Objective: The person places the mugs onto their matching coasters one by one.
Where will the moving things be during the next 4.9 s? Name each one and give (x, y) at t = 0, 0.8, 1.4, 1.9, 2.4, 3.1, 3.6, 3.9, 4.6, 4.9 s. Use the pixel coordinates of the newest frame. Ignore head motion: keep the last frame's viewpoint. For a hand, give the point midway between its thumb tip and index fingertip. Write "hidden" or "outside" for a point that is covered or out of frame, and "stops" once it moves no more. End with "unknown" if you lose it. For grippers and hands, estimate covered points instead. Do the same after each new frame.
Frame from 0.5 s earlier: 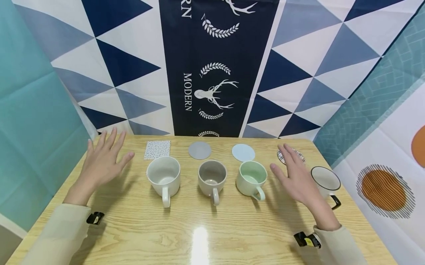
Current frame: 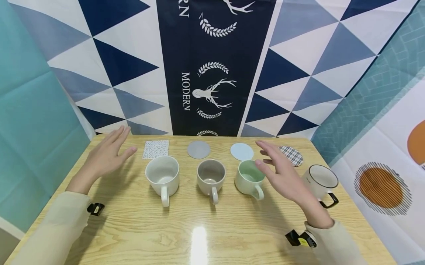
left hand: (140, 137) (149, 137) (151, 140) (151, 144) (154, 148) stops
right hand: (262, 151) (216, 175) (192, 189) (186, 192) (184, 195) (181, 197) (178, 198) (175, 198) (169, 197) (167, 197)

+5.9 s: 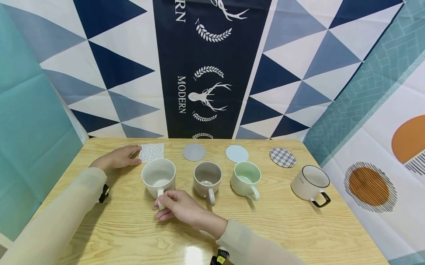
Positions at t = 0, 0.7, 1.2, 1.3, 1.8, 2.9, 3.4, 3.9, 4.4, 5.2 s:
large white mug: (159, 180) (160, 173) (156, 158) (155, 156) (154, 149) (152, 142) (154, 140) (152, 140) stops
right hand: (163, 202) (164, 192) (161, 176) (160, 173) (159, 165) (156, 155) (157, 152) (156, 152) stops

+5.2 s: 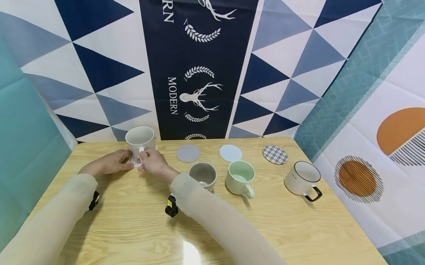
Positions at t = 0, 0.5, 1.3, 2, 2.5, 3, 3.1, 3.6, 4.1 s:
left hand: (141, 158) (142, 156) (133, 144) (140, 139) (159, 142) (175, 147) (177, 147) (182, 149) (185, 150)
right hand: (146, 155) (150, 154) (207, 140) (230, 154) (234, 163) (233, 171) (233, 173) (231, 178) (229, 184)

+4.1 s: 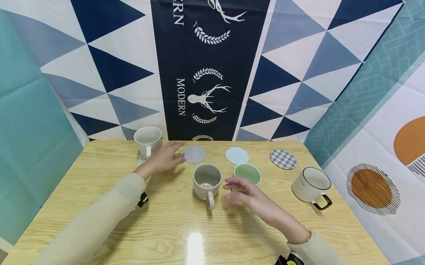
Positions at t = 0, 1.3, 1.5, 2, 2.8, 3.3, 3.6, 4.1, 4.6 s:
right hand: (235, 187) (231, 191) (231, 192) (230, 196) (225, 198) (218, 201) (216, 201) (214, 200) (212, 201)

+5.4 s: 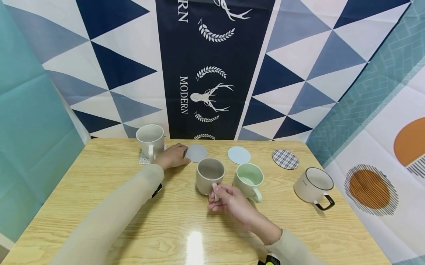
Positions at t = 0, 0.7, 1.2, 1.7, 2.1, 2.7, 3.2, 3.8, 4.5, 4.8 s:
gray-brown mug: (211, 176) (206, 153) (203, 145) (198, 142) stops
right hand: (218, 192) (213, 168) (209, 156) (205, 152) (206, 151) (204, 153) (203, 153) (209, 150) (244, 150) (262, 153)

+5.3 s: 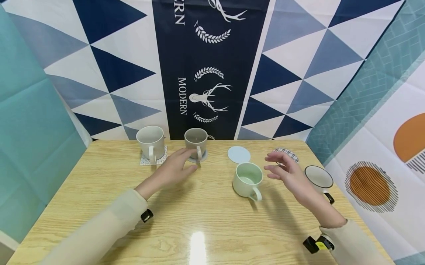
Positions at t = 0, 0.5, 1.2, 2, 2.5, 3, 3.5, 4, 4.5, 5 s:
left hand: (205, 158) (220, 161) (232, 161) (239, 156) stops
right hand: (276, 160) (281, 169) (279, 175) (277, 178) (277, 180) (277, 180) (277, 182) (275, 186) (269, 188) (263, 192)

